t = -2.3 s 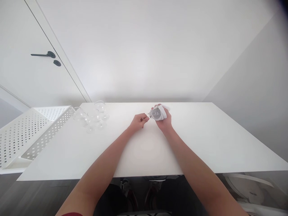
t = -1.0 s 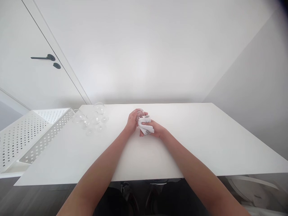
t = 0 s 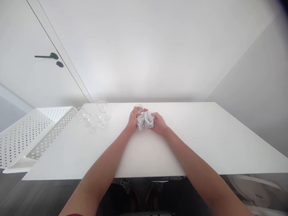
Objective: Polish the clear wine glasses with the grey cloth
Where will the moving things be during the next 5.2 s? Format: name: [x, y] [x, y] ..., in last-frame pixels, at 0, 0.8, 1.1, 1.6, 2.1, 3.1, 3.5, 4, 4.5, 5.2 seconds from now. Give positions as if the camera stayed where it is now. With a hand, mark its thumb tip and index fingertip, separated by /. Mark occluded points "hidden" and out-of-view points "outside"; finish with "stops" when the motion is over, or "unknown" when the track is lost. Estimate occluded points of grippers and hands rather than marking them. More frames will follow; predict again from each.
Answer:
grey cloth: [146, 120] [144, 123] [146, 124] [143, 125] [142, 124] [143, 124] [148, 117] [143, 123] [152, 113] [143, 124]
right hand: [149, 114]/[145, 118] [141, 121]/[142, 117] [142, 120]/[139, 122] [140, 121]/[140, 121] [140, 120]/[141, 119] [141, 120]/[141, 120] [151, 112]/[155, 116] [143, 121]/[141, 118] [151, 111]/[153, 115] [139, 126]/[139, 125]

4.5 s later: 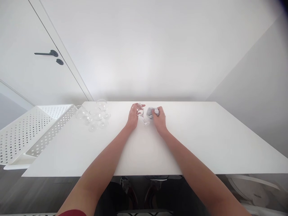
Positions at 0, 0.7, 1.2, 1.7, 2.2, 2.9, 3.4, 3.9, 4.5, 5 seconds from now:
grey cloth: [152, 112] [142, 122] [145, 118] [158, 111] [159, 110] [159, 110] [157, 110] [158, 110] [159, 110] [155, 112]
clear wine glass: [140, 112] [142, 114] [143, 112] [141, 109] [145, 110] [146, 114] [142, 112] [142, 112] [144, 112] [142, 111]
left hand: [134, 105]/[140, 106] [137, 106]/[144, 108] [140, 107]/[144, 107] [139, 107]/[138, 103] [147, 113]/[142, 106] [147, 112]/[143, 111] [144, 110]/[141, 109] stops
right hand: [151, 110]/[153, 113] [138, 125]/[139, 124] [140, 121]/[143, 119] [161, 105]/[156, 108] [157, 107]/[157, 106] [162, 105]/[157, 106] [160, 105]/[156, 106] [161, 105]/[158, 107] [160, 105]/[156, 107] [159, 106]/[154, 108]

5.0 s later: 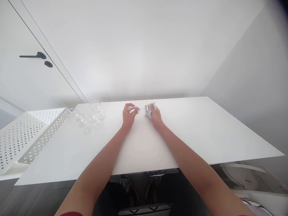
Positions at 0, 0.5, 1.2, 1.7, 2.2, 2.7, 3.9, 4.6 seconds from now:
right hand: [152, 103]/[148, 106] [153, 103]/[148, 103] [152, 104]/[147, 104] [150, 104]/[146, 105] [151, 104]/[147, 104] [150, 105]/[146, 104] [150, 104]/[146, 107] [149, 107]/[149, 113]

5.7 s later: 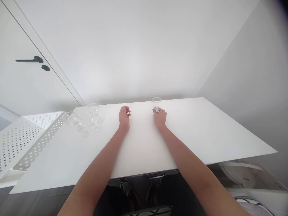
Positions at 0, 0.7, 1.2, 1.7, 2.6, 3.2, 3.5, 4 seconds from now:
grey cloth: [157, 110] [157, 110] [156, 110] [161, 109] [144, 116] [147, 110] [147, 107] [140, 111]
clear wine glass: [156, 104] [158, 104] [157, 104] [162, 104] stops
clear wine glass: [95, 111] [95, 111] [94, 113] [107, 108] [129, 108] [130, 109] stops
left hand: [124, 107]/[128, 108] [111, 115]/[104, 116] [107, 115]/[95, 116] [113, 110]/[108, 109] [126, 108]/[125, 104] [133, 112]/[129, 105] [134, 113]/[131, 105] [135, 113]/[132, 105]
right hand: [154, 109]/[153, 112] [156, 110]/[155, 112] [155, 111]/[155, 112] [160, 110]/[160, 112] [143, 110]/[143, 110] [147, 107]/[146, 108] [148, 107]/[149, 105] [141, 112]/[140, 111]

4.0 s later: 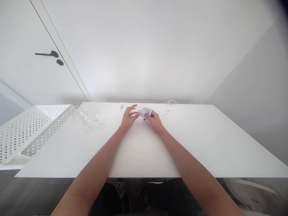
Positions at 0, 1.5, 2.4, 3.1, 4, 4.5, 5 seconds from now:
grey cloth: [145, 112] [142, 115] [142, 114] [140, 115] [140, 115] [143, 112] [147, 117]
clear wine glass: [135, 111] [135, 112] [135, 112] [134, 111] [134, 112] [138, 110] [142, 121]
left hand: [140, 114]/[137, 105] [140, 115]/[139, 107] [140, 114]/[139, 109] [138, 112]/[136, 109] [140, 114]/[137, 110] [136, 112]/[137, 113] [141, 118]/[144, 123]
right hand: [146, 113]/[145, 112] [144, 116]/[139, 116] [144, 116]/[140, 114] [141, 117]/[139, 112] [141, 117]/[138, 117] [147, 112]/[145, 113] [149, 114]/[148, 115]

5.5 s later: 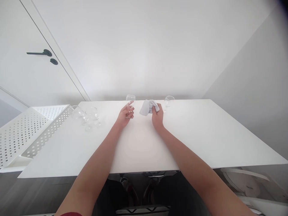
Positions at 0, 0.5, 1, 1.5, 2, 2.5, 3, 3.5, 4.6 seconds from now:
grey cloth: [148, 107] [149, 108] [148, 111] [146, 105] [142, 112] [146, 108] [144, 111] [151, 113] [150, 112]
clear wine glass: [130, 102] [142, 109] [144, 112] [138, 107] [142, 114] [139, 107] [142, 113] [147, 113] [146, 112]
left hand: [133, 107]/[136, 104] [140, 112]/[141, 118] [143, 119]/[143, 125] [138, 109]/[138, 115] [145, 121]/[141, 121] [139, 111]/[136, 116] [141, 118]/[138, 119] [146, 119]/[142, 119] [146, 119]/[142, 119]
right hand: [154, 106]/[153, 106] [152, 107]/[148, 107] [152, 107]/[147, 109] [148, 110]/[147, 109] [146, 111]/[142, 113] [151, 106]/[146, 104] [143, 113]/[140, 110] [151, 110]/[149, 110] [152, 107]/[149, 111]

